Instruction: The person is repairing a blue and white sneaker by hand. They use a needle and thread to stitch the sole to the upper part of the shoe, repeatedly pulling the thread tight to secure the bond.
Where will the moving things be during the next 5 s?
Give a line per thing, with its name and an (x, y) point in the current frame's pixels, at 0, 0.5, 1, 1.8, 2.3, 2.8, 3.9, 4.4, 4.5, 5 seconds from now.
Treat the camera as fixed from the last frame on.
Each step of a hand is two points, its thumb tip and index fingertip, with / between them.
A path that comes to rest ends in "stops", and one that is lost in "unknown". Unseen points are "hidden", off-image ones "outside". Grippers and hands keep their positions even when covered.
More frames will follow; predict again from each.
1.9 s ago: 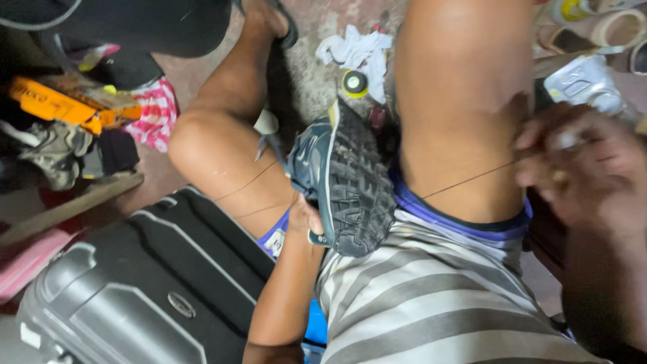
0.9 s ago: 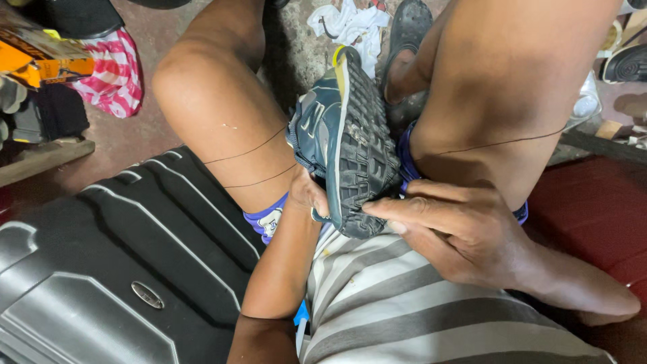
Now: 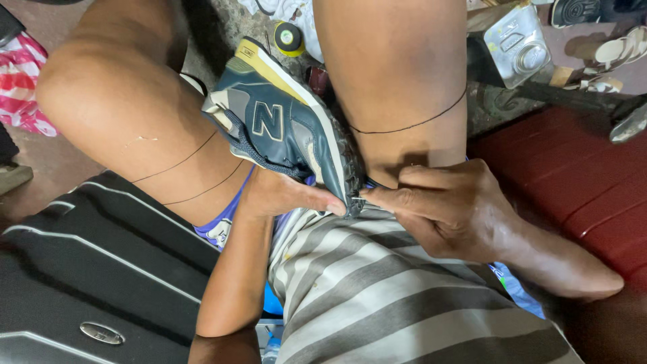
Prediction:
blue and white sneaker: (283, 126) (285, 116) (277, 117) (273, 123) (277, 120) (271, 128) (350, 107) (371, 100) (354, 107) (341, 111)
stitching awl with wooden handle: (366, 200) (375, 180) (379, 159) hidden hidden hidden (470, 116) (489, 99) (485, 98) (477, 109)
black thread: (414, 124) (414, 124) (414, 124) (414, 124) (414, 124) (414, 124) (174, 197) (190, 170) (198, 171) (209, 161)
left hand: (339, 210)/(327, 147) (349, 193)/(333, 137) (355, 187)/(341, 162) (367, 177)/(365, 165) (376, 171)/(361, 157) (373, 187)/(372, 165) (240, 197)/(216, 190) (259, 151)/(278, 150) (288, 143)/(296, 142) (352, 130)/(358, 125)
right hand: (395, 201)/(371, 188) (397, 178)/(374, 166) (410, 169)/(384, 154) (429, 171)/(389, 150) (403, 168)/(388, 138) (426, 155)/(412, 144) (486, 117)/(467, 116) (477, 118)/(452, 120) (474, 112)/(449, 113) (455, 116)/(435, 114)

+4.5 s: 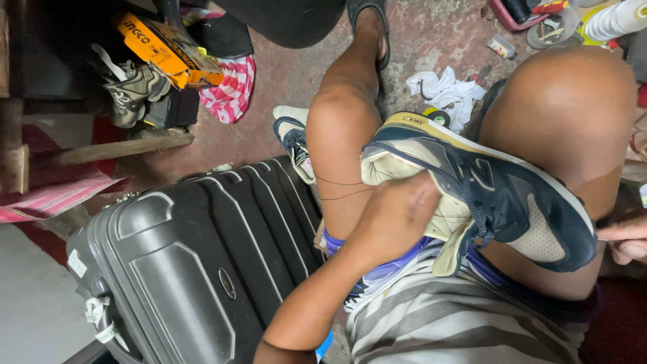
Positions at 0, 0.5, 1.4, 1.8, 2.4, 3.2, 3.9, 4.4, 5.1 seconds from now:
blue and white sneaker: (477, 190) (477, 189) (471, 199) (465, 196) (452, 192) (412, 186) (423, 188) (558, 187) (536, 180)
stitching awl with wooden handle: (605, 235) (594, 240) (585, 245) (567, 244) (558, 240) (557, 240) (606, 236) (608, 244) (611, 256)
black thread: (342, 185) (341, 181) (332, 189) (334, 185) (331, 195) (553, 217) (540, 227) (601, 223) (592, 227)
left hand: (437, 194)/(440, 197) (480, 208)/(485, 206) (485, 229)/(492, 226) (490, 223)/(496, 224) (465, 218)/(476, 210) (407, 194)/(414, 186) (389, 204)/(394, 195) (637, 253)/(636, 237) (557, 203)/(569, 186)
right hand: (588, 242)/(558, 233) (568, 237)/(545, 227) (594, 258)/(577, 250) (594, 253)/(574, 245) (569, 254)/(565, 237) (555, 251)/(574, 246) (615, 238)/outside (618, 247)/outside (589, 265)/(588, 267)

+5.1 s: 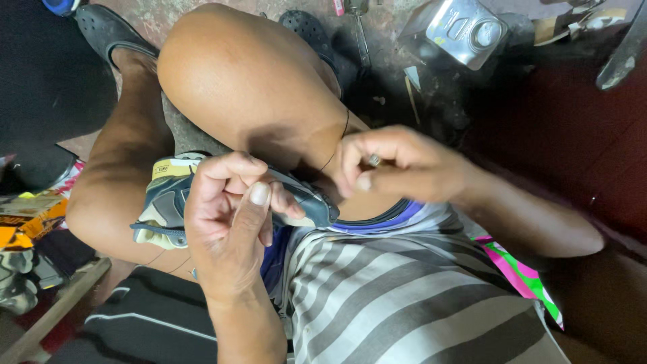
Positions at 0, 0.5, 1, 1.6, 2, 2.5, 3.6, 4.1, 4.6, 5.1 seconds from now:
blue and white sneaker: (187, 197) (187, 197) (187, 197) (218, 205) (215, 208) (220, 204) (237, 206) (225, 216) (241, 203) (241, 205)
stitching awl with wooden handle: (372, 161) (355, 187) (408, 154) (368, 176) hidden hidden (368, 187) (359, 186) (370, 186) (369, 188)
black thread: (332, 157) (301, 186) (362, 185) (331, 194) (338, 190) (354, 149) (360, 170) stops
left hand: (264, 184)/(257, 163) (251, 197)/(242, 179) (299, 196)/(294, 158) (351, 215)/(312, 129) (354, 214)/(312, 119) (359, 204)/(323, 109) (209, 254)/(203, 248) (109, 289)/(103, 294) (249, 239)/(241, 221) (248, 240)/(234, 217)
right hand: (361, 185)/(364, 185) (336, 188)/(336, 185) (414, 172)/(411, 189) (336, 192)/(341, 181) (432, 66)/(425, 49) (375, 195)/(355, 164) (335, 222)/(327, 166) (332, 221)/(322, 169) (340, 219)/(331, 164) (337, 225)/(324, 169)

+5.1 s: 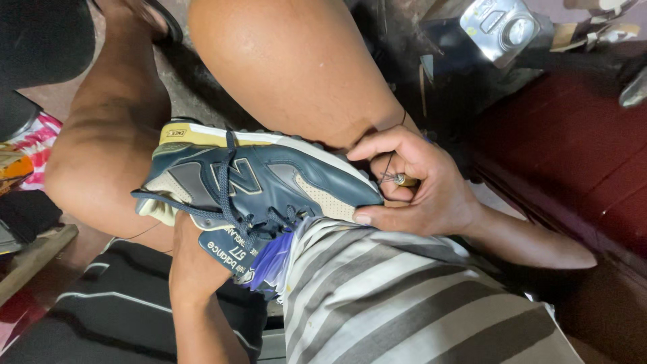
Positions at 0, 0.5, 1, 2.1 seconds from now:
stitching awl with wooden handle: (402, 180) (404, 181) (381, 175) (395, 140)
black thread: (390, 160) (386, 152) (394, 124) (400, 116)
left hand: (254, 223)/(240, 196) (244, 202)/(231, 179) (224, 190)/(213, 168) (237, 202)/(222, 179)
right hand: (362, 216)/(355, 155) (375, 227)/(360, 129) (367, 222)/(358, 163) (378, 143)/(388, 170)

